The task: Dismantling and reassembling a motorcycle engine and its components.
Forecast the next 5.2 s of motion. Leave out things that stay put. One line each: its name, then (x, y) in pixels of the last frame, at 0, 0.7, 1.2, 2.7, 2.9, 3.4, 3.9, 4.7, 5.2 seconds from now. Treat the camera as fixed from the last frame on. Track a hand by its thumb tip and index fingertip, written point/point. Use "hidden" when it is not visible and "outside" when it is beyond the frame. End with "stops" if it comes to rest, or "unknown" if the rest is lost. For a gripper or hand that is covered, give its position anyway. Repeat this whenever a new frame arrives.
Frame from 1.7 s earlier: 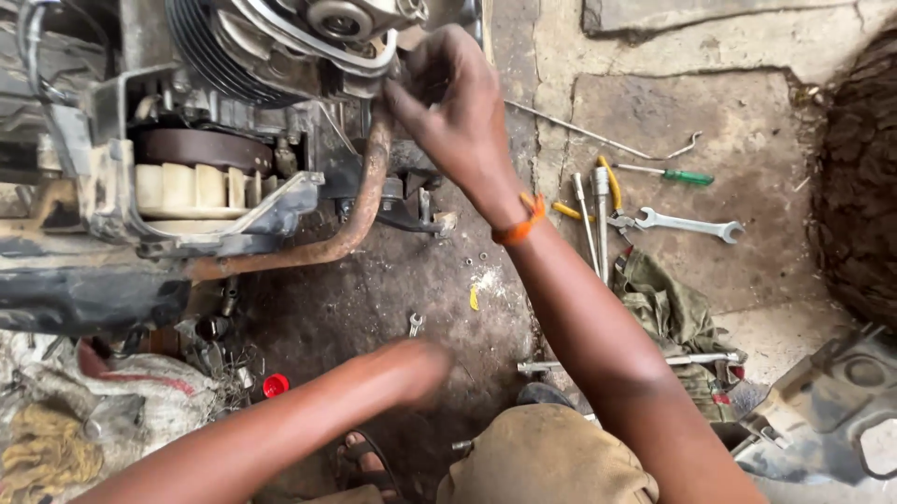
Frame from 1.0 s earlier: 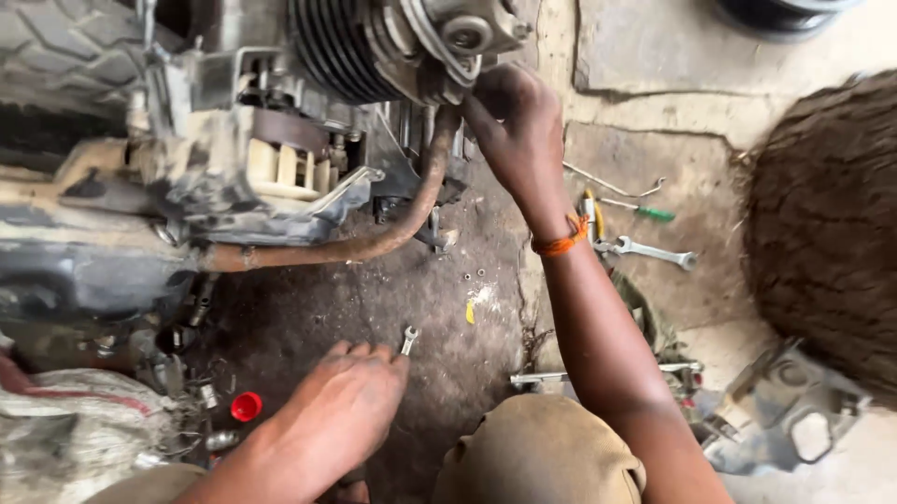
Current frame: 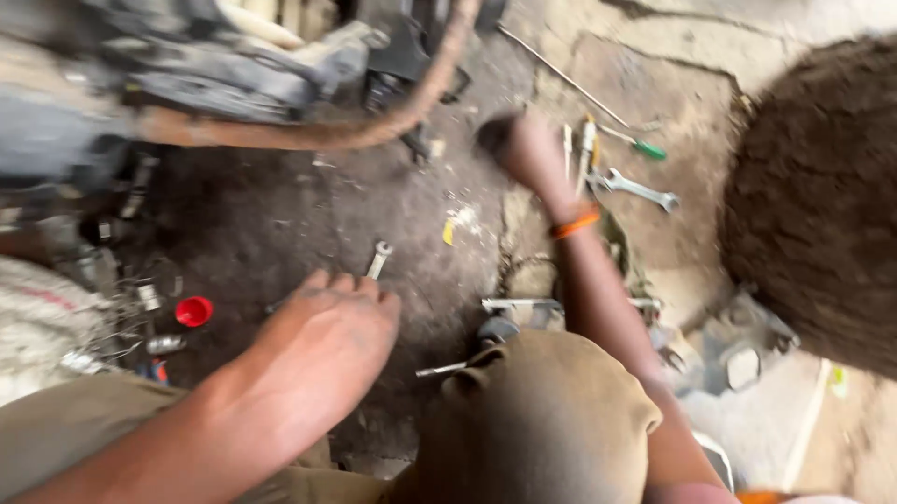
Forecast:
large T-handle socket wrench: (580, 179) (572, 252) (589, 204) outside outside outside outside outside outside
chrome socket: (587, 134) (583, 134) (594, 127) hidden outside (33, 13) outside (59, 16) (26, 8)
left hand: (363, 331)/(374, 310) (347, 373)/(369, 323) (389, 327)/(395, 312) (55, 354)/(25, 353) (42, 371)/outside (85, 362)/outside (26, 320)/outside (103, 380)/(210, 391) (54, 445)/outside
right hand: (489, 132)/(503, 130) (576, 233)/(577, 251) (577, 257)/(594, 241) outside outside outside/(14, 395) outside (120, 400)/(23, 331) (127, 435)/(123, 414)

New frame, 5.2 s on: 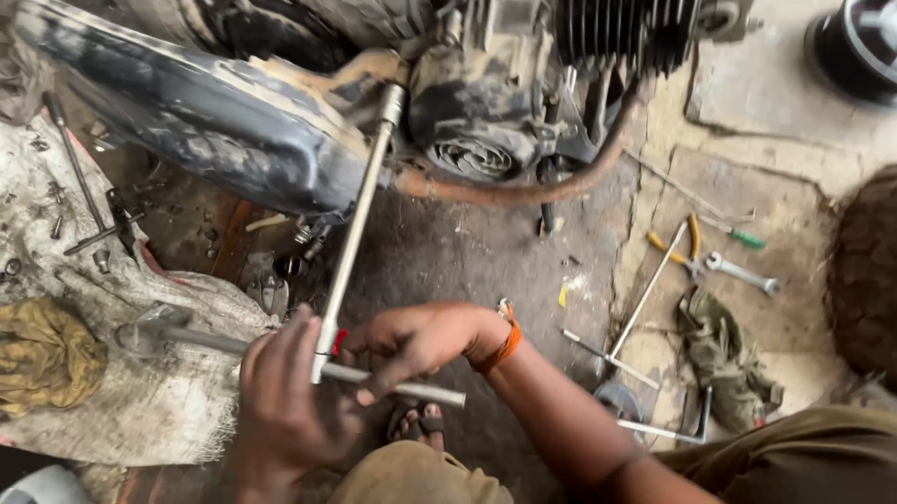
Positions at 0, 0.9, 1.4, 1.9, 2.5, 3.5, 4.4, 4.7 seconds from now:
large T-handle socket wrench: (350, 245) (351, 233) (367, 239) (371, 234) (374, 242) (355, 229) (313, 249) (274, 268)
chrome socket: (392, 104) (368, 104) (368, 113) (380, 107) (370, 110) (372, 97) (356, 116) (314, 144)
toothed chain sprocket: hidden hidden outside outside (239, 270) (295, 236) stops
left hand: (343, 381)/(301, 318) (265, 328)/(352, 359) outside unknown
right hand: (366, 396)/(346, 389) (332, 309)/(303, 332) (351, 274)/(347, 346) (342, 278)/(342, 347) (357, 271)/(354, 348) (327, 263)/(316, 331) (325, 311)/(313, 350) (323, 329)/(281, 356)

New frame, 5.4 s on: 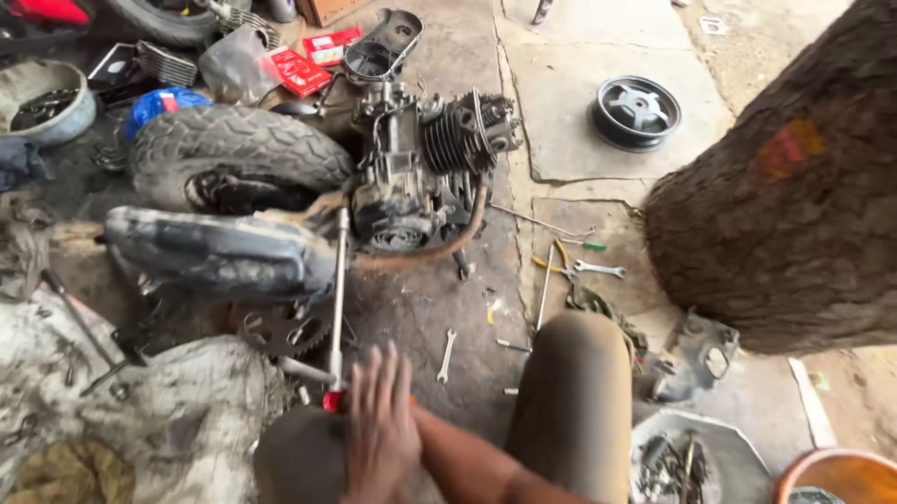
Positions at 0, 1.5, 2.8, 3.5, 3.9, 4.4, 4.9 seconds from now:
large T-handle socket wrench: (339, 308) (313, 315) (319, 308) (317, 313) (323, 308) (321, 306) (317, 302)
chrome socket: (343, 220) (308, 237) (315, 230) (316, 231) (325, 229) (325, 223) (312, 232)
left hand: (400, 405)/(382, 364) (354, 417)/(341, 381) (324, 355)/(351, 350) (321, 365)/(347, 361) (296, 387)/(334, 362) (317, 368)/(332, 365) (324, 331)/(333, 339)
right hand: (346, 405)/(357, 394) (369, 389)/(377, 379) (397, 358)/(369, 319) (382, 318)/(372, 313) (369, 396)/(364, 382) (391, 336)/(379, 326) (351, 372)/(341, 381)

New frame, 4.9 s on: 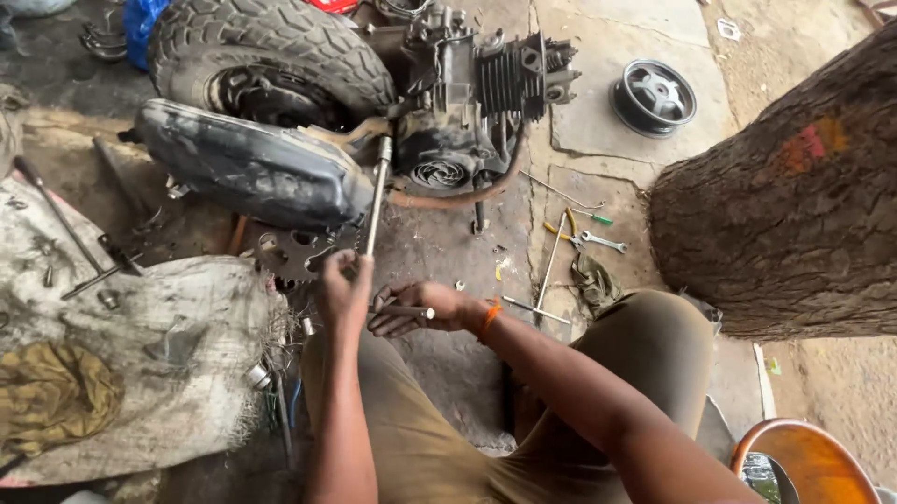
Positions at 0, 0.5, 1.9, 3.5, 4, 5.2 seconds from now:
large T-handle socket wrench: (374, 224) (426, 311) (433, 331) stops
chrome socket: (385, 148) (380, 165) (453, 291) (456, 323) stops
black muffler with rusty exhaust pipe: (255, 168) (255, 168) (255, 168) (306, 161) (305, 164) (283, 166)
left hand: (362, 259)/(366, 269) (445, 335)/(448, 349) (453, 373)/(445, 372) unknown
right hand: (391, 301)/(376, 310) (403, 320)/(390, 330) (438, 317)/(445, 307) (517, 163)/(522, 170) (516, 182)/(524, 183) (509, 196)/(517, 199)

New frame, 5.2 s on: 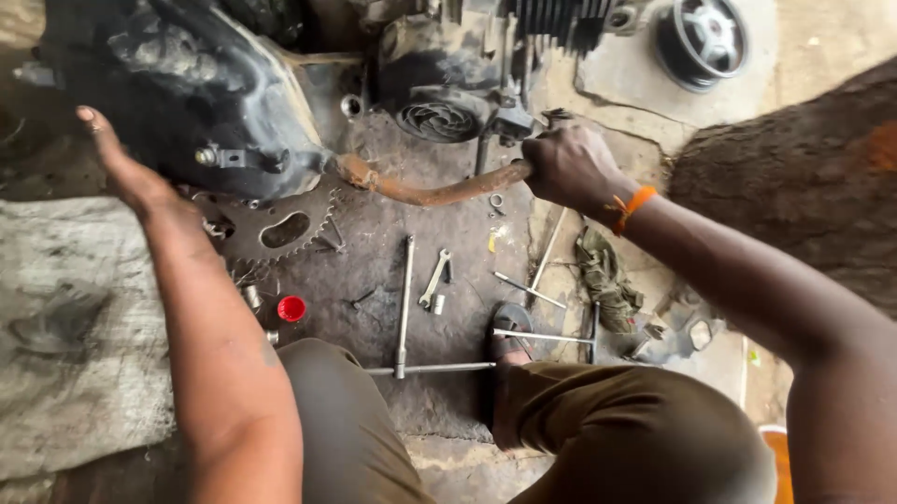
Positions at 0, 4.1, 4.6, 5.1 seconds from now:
olive green rag: (607, 280) (607, 234) (617, 274) (627, 292)
right hand: (531, 165)/(540, 170) (597, 246)/(606, 237) (623, 257)/(626, 272) (668, 318)/(715, 347)

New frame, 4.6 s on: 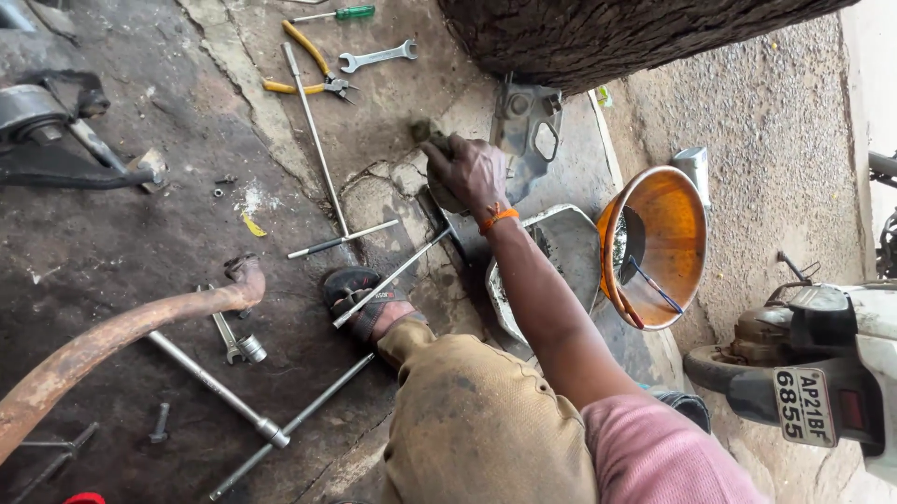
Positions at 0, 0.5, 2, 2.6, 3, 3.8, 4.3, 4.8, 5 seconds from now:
olive green rag: (442, 161) (466, 168) stops
dusty grey engine shroud: (527, 133) (543, 132) outside outside outside (340, 26) (346, 77) outside outside
right hand: (432, 147)/(449, 156) (523, 139)/(577, 141) outside outside (219, 16)/outside (308, 80)/(287, 62) (415, 99)/(352, 90) (368, 19)/(293, 14) outside

